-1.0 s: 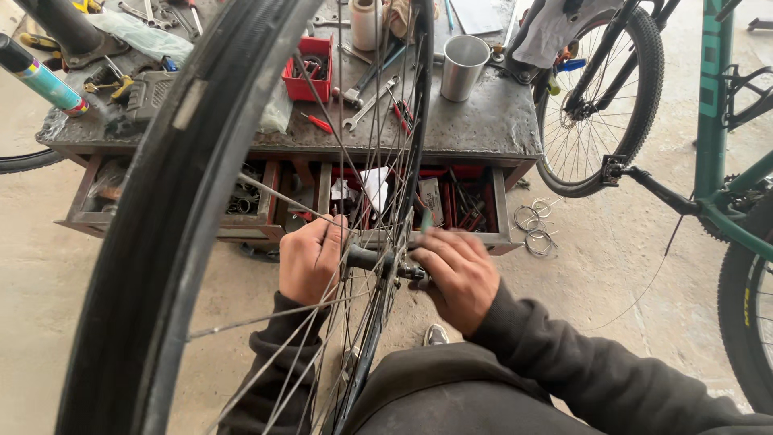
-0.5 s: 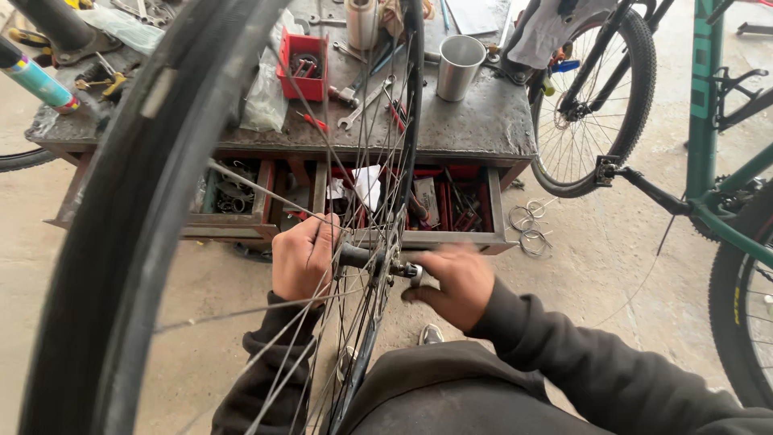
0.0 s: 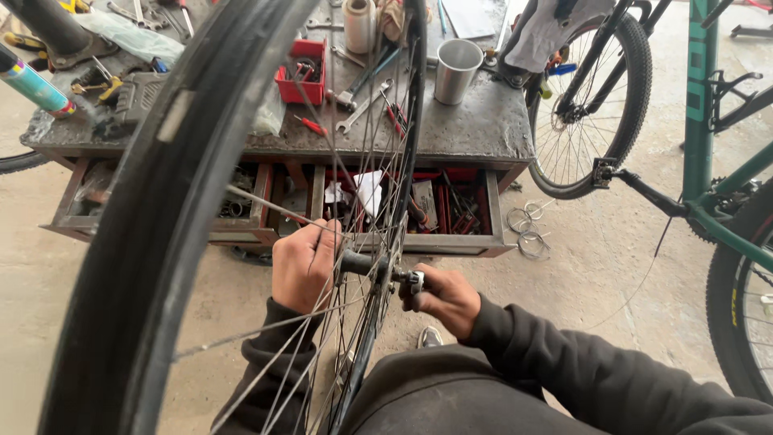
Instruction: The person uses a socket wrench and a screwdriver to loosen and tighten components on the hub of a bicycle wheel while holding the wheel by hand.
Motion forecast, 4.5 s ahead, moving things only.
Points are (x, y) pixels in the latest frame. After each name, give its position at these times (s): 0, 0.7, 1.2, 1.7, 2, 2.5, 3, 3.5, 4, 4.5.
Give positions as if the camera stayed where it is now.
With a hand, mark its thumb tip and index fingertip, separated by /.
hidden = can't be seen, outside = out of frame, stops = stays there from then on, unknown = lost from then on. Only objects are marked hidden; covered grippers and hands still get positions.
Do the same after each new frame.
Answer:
black spoked bicycle wheel: (356, 262) (351, 255) (349, 258) (344, 252) (340, 252) (347, 259) (320, 267) (309, 255) (302, 252) (310, 261)
ratchet socket wrench with dark green handle: (418, 288) (416, 275) (415, 285) (414, 266) (411, 277) (413, 292) (453, 150) (459, 132) stops
red and black folding multi-tool screwdriver: (395, 117) (395, 117) (395, 117) (395, 117) (395, 117) (395, 117) (395, 117) (389, 106) (395, 217) (406, 280)
left hand: (332, 218)/(323, 251) (328, 216)/(324, 252) (323, 216)/(314, 250) (319, 214)/(316, 250) (316, 214)/(313, 249) (320, 222)/(308, 263) (285, 235)/(275, 275) (277, 226)/(283, 256) (275, 217)/(268, 254) (281, 225)/(273, 261)
right hand: (407, 292)/(402, 291) (422, 285)/(415, 282) (417, 286)/(411, 295) (415, 273)/(412, 269) (409, 278)/(409, 297) (419, 287)/(414, 316) (453, 152)/(462, 165) (387, 129)/(392, 97) (420, 231)/(381, 206) (382, 291)/(385, 281)

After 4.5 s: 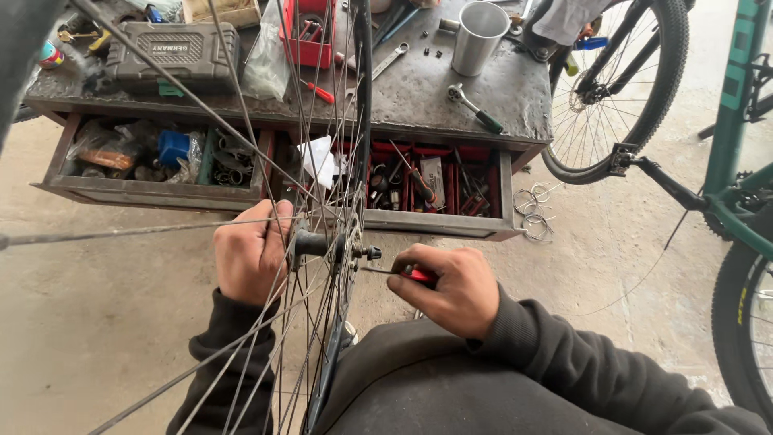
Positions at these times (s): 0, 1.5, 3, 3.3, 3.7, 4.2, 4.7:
black spoked bicycle wheel: (313, 244) (335, 251) (333, 248) stops
red and black folding multi-tool screwdriver: (418, 275) (442, 312) (440, 302) (460, 304) (443, 300) (439, 306) (446, 298)
left hand: (283, 205)/(273, 241) (270, 230)/(268, 222) (319, 245)/(340, 265) (311, 248)/(329, 260) stops
right hand: (387, 279)/(391, 269) (416, 293)/(421, 257) (425, 272)/(423, 278) (424, 256)/(424, 291) (421, 278)/(425, 276) (424, 276)/(423, 281) (421, 249)/(426, 280)

